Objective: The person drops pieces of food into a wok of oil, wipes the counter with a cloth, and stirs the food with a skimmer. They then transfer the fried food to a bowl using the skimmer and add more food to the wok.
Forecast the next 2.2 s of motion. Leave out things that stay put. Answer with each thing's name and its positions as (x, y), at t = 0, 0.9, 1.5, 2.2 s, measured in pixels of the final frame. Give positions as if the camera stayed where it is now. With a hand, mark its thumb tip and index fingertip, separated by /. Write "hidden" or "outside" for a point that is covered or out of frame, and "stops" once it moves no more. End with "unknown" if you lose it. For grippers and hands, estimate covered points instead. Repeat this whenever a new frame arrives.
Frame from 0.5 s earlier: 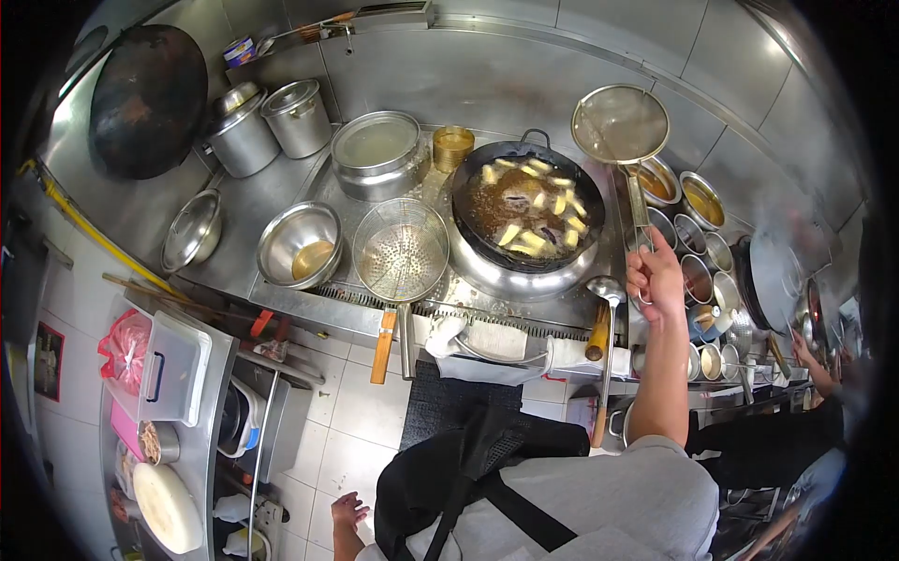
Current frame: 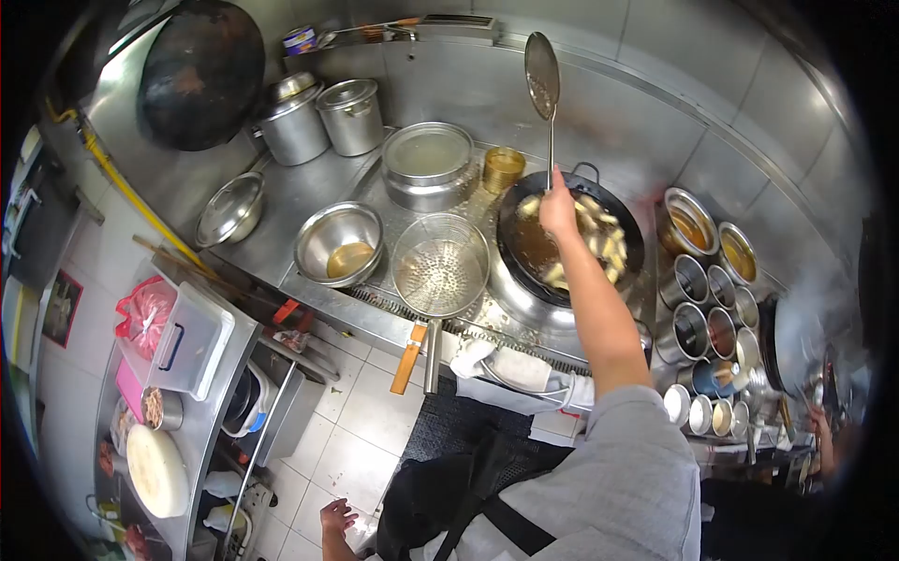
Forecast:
fine mesh metal skimmer: (542, 77) (602, 188) (580, 233) (556, 249)
left hand: (343, 500)/(346, 497) (329, 491)/(333, 486) (347, 462)/(351, 460) (352, 517)/(355, 506)
right hand: (549, 197)/(559, 165) (605, 320)/(616, 289) (588, 341)/(599, 313) (578, 332)/(581, 312)

